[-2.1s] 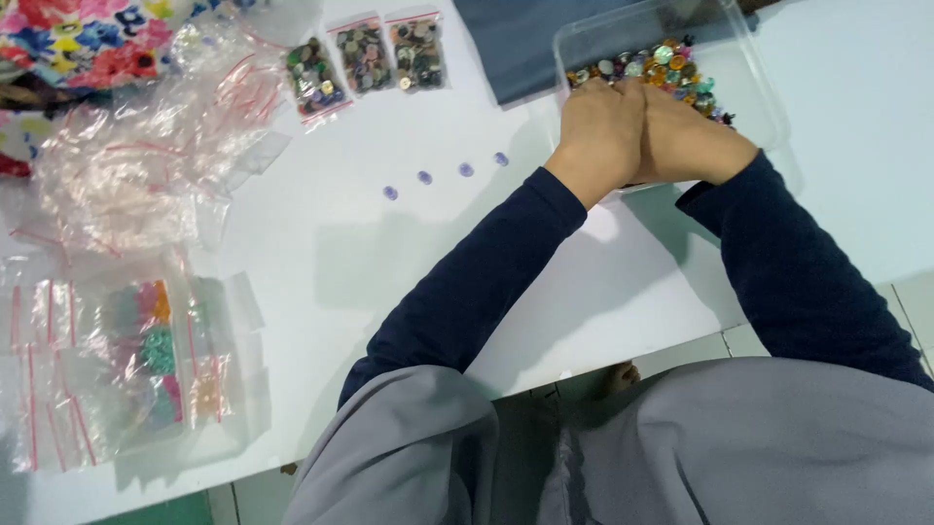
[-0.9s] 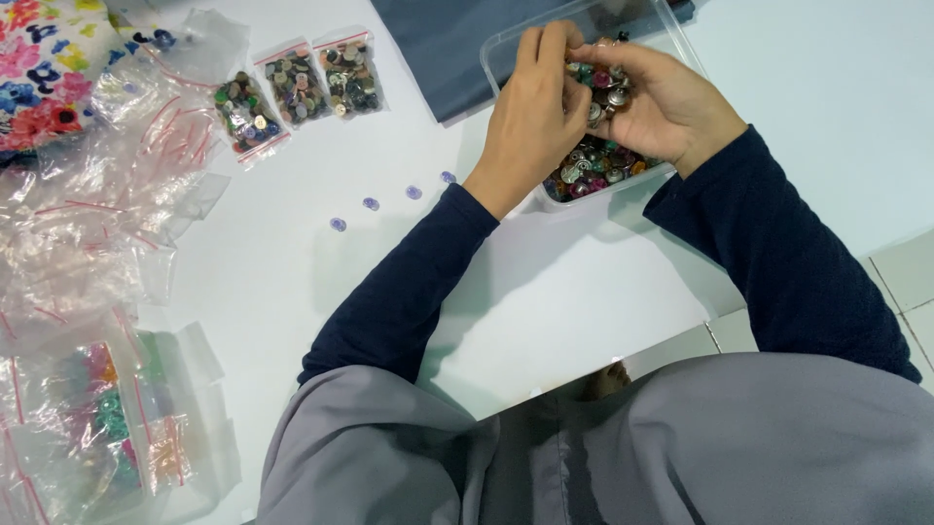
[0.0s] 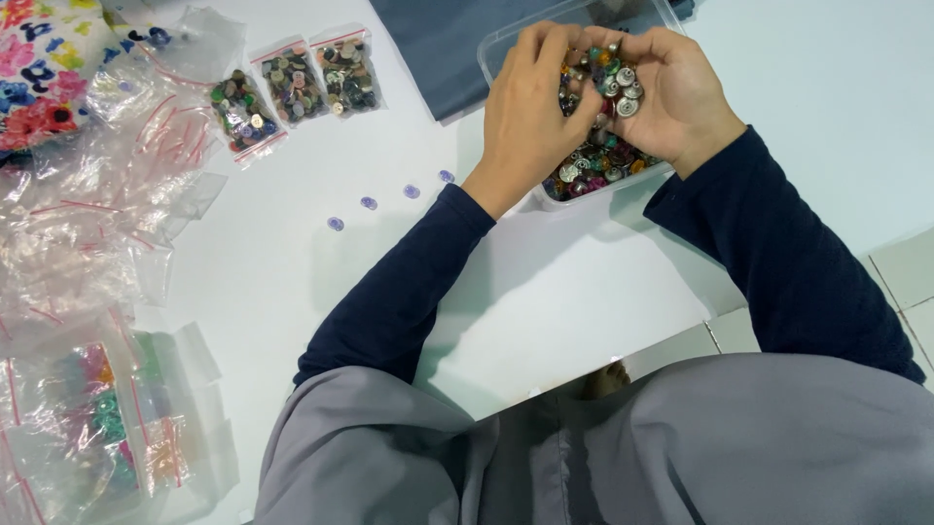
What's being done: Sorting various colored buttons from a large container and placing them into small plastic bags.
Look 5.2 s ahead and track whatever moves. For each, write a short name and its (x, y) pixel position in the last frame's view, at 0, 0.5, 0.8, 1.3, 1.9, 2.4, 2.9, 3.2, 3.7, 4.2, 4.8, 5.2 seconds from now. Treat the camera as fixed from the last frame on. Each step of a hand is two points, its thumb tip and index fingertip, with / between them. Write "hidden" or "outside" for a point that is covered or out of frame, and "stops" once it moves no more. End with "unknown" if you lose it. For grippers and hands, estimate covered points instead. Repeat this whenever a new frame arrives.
purple button: hidden hidden hidden hidden hidden (587, 63) (585, 67) (592, 80) (598, 66) (589, 60) (510, 102) (445, 199)
purple button: hidden hidden hidden hidden hidden hidden hidden hidden hidden (569, 57) (406, 179) hidden
handful of mixed buttons: (609, 82) (596, 96) hidden hidden hidden hidden hidden hidden hidden hidden hidden hidden
left hand: (581, 88)/(576, 54) (618, 157)/(559, 81) (583, 157)/(563, 101) (555, 124)/(563, 104) (556, 81)/(561, 59) (546, 77)/(564, 35) (530, 90)/(553, 92) (569, 130)/(559, 123) (560, 91)/(579, 91) (565, 61)/(571, 49) (406, 179)/(405, 180) (413, 219)/(417, 209)
right hand: (622, 48)/(586, 37) (608, 46)/(571, 37) (595, 70)/(564, 64) (600, 112)/(565, 81) (608, 71)/(581, 65) (597, 66)/(581, 69) (590, 66)/(581, 78) (610, 65)/(575, 76) (612, 77)/(591, 55) (592, 65)/(595, 54) (508, 114)/(507, 95) (441, 205)/(440, 197)

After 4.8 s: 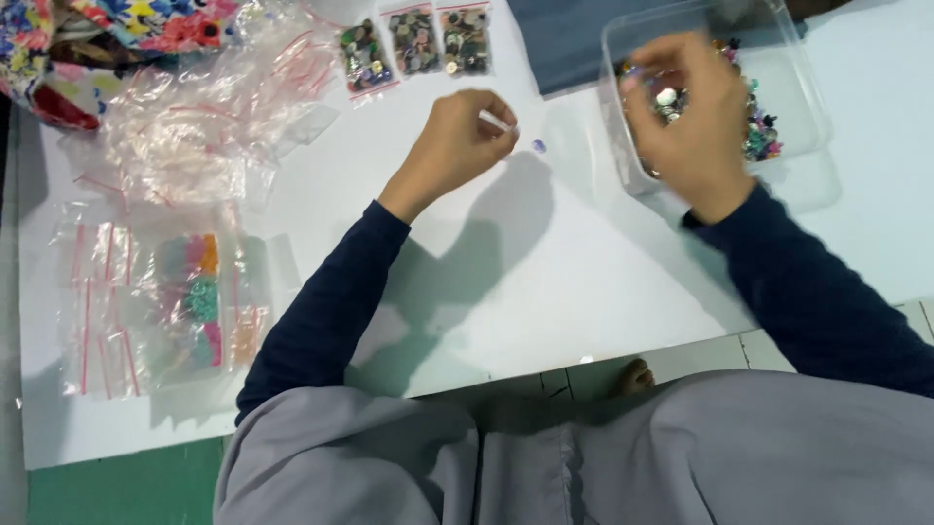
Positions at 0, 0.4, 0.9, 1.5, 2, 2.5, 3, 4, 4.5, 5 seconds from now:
purple button: (632, 71) (536, 161) (539, 157) (542, 153) (542, 153) (542, 153) (542, 153) hidden hidden hidden
purple button: (514, 130) hidden hidden hidden hidden (511, 156) stops
left hand: (514, 130)/(511, 131) (496, 179)/(501, 171) (497, 161)/(512, 139) (495, 155)/(507, 139) (610, 78)/(630, 62) (665, 168)/(672, 86) (650, 148)/(662, 103) (650, 78)/(678, 58) (647, 87)/(675, 74) (648, 85)/(687, 62)
right hand: (632, 78)/(637, 59) (535, 164)/(537, 155) (542, 163)/(521, 138) (540, 157)/(525, 134) (707, 40)/(700, 6) (666, 174)/(667, 93) (680, 155)/(671, 89) (725, 88)/(719, 46) (726, 94)/(719, 39) (758, 21)/(721, 29)

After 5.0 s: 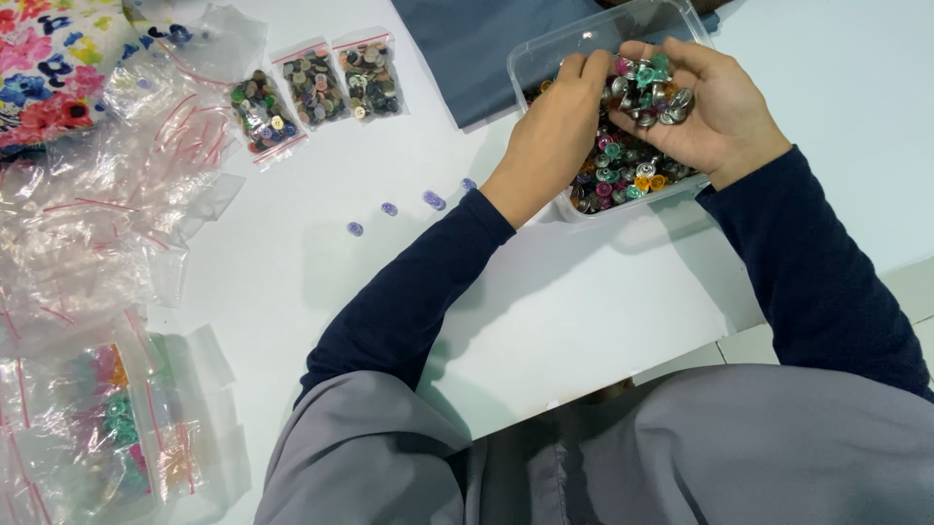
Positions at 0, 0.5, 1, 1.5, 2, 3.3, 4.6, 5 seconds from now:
handful of mixed buttons: (648, 90) (649, 94) (646, 92) (660, 111) (660, 83) hidden hidden hidden
left hand: (566, 111)/(600, 85) (620, 106)/(620, 59) (599, 95)/(598, 81) (637, 117)/(647, 104) (609, 95)/(607, 94) (583, 112)/(587, 89) (592, 81)/(602, 72) (592, 86)/(598, 74)
right hand: (662, 40)/(627, 50) (656, 45)/(627, 52) (686, 12)/(615, 43) (685, 12)/(595, 59) (693, 13)/(634, 25) (629, 104)/(611, 84) (639, 85)/(617, 56) (629, 78)/(619, 59)

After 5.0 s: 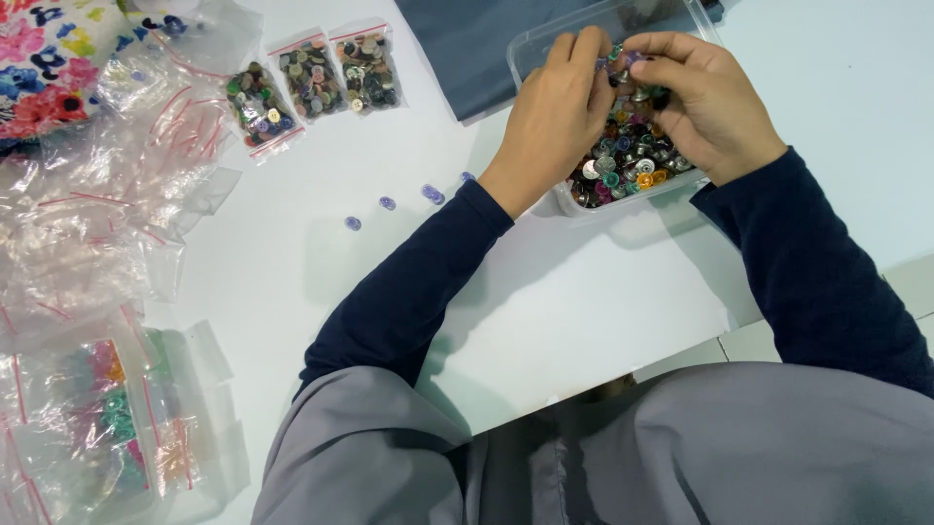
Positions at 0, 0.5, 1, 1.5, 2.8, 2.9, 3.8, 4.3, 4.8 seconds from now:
purple button: hidden hidden (352, 154) (359, 227) hidden hidden (365, 223) stops
purple button: (630, 61) (601, 67) (464, 137) (408, 203) stops
handful of mixed buttons: hidden hidden hidden hidden hidden hidden hidden (627, 129) (638, 68)
left hand: (595, 76)/(602, 64) (580, 56)/(593, 50) (356, 157)/(353, 149) (358, 234)/(362, 219) (366, 219)/(360, 194) (363, 190)/(355, 162) (623, 175)/(611, 119) (589, 162)/(606, 96) (618, 87)/(612, 61)
right hand: (633, 68)/(623, 48) (610, 65)/(597, 68) (457, 149)/(458, 138) (398, 215)/(395, 205) (396, 216)/(380, 193) (391, 205)/(373, 182) (622, 188)/(606, 106) (628, 176)/(625, 117) (630, 112)/(626, 68)

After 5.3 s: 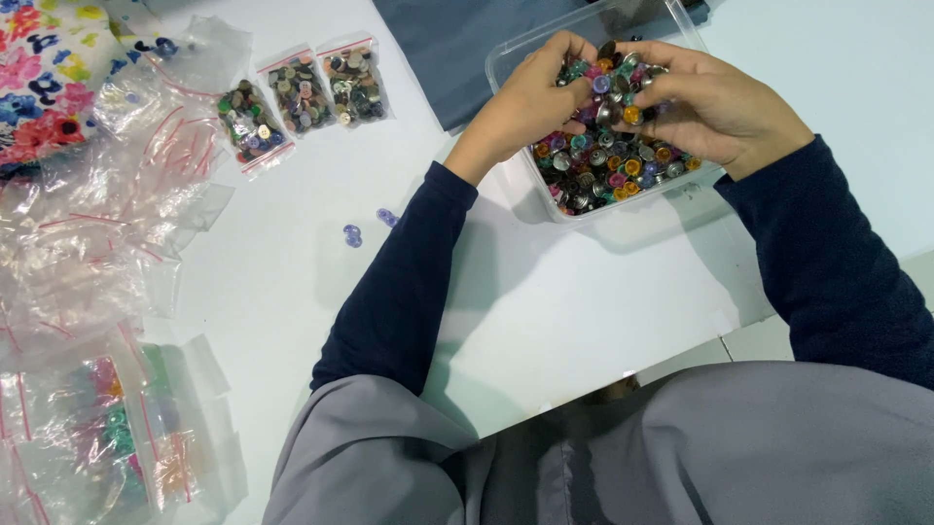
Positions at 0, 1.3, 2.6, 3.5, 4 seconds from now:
purple button: hidden hidden hidden (434, 138) (318, 254)
purple button: hidden hidden (614, 70) (487, 128) (265, 283)
left hand: (590, 82)/(595, 69) (600, 110)/(601, 66) (577, 110)/(584, 104) (437, 140)/(424, 135) (317, 259)/(300, 243)
right hand: (630, 97)/(604, 54) (642, 110)/(599, 61) (633, 65)/(620, 62) (520, 97)/(509, 88) (322, 245)/(317, 238)

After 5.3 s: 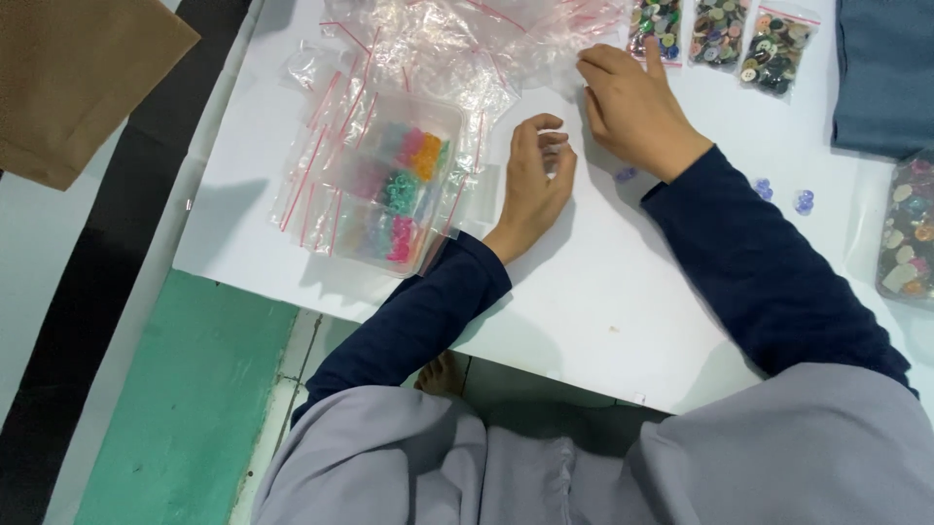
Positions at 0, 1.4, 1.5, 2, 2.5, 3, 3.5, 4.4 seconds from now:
small clear zip bag with red seal: hidden (718, 180) (736, 184) (705, 182) (640, 168) (637, 181) (652, 193) (639, 191)
left hand: (565, 149)/(560, 126) (705, 192)/(669, 236) (706, 225)/(680, 265) (693, 188)/(691, 171) (665, 164)/(650, 173) (674, 142)/(679, 155) (676, 160)/(645, 175) (635, 132)/(696, 155)
right hand: (591, 91)/(577, 66) (741, 124)/(748, 127) (743, 127)/(750, 131) (728, 143)/(752, 132) (693, 136)/(698, 120) (683, 141)/(687, 147) (694, 163)/(691, 149) (688, 148)/(680, 152)

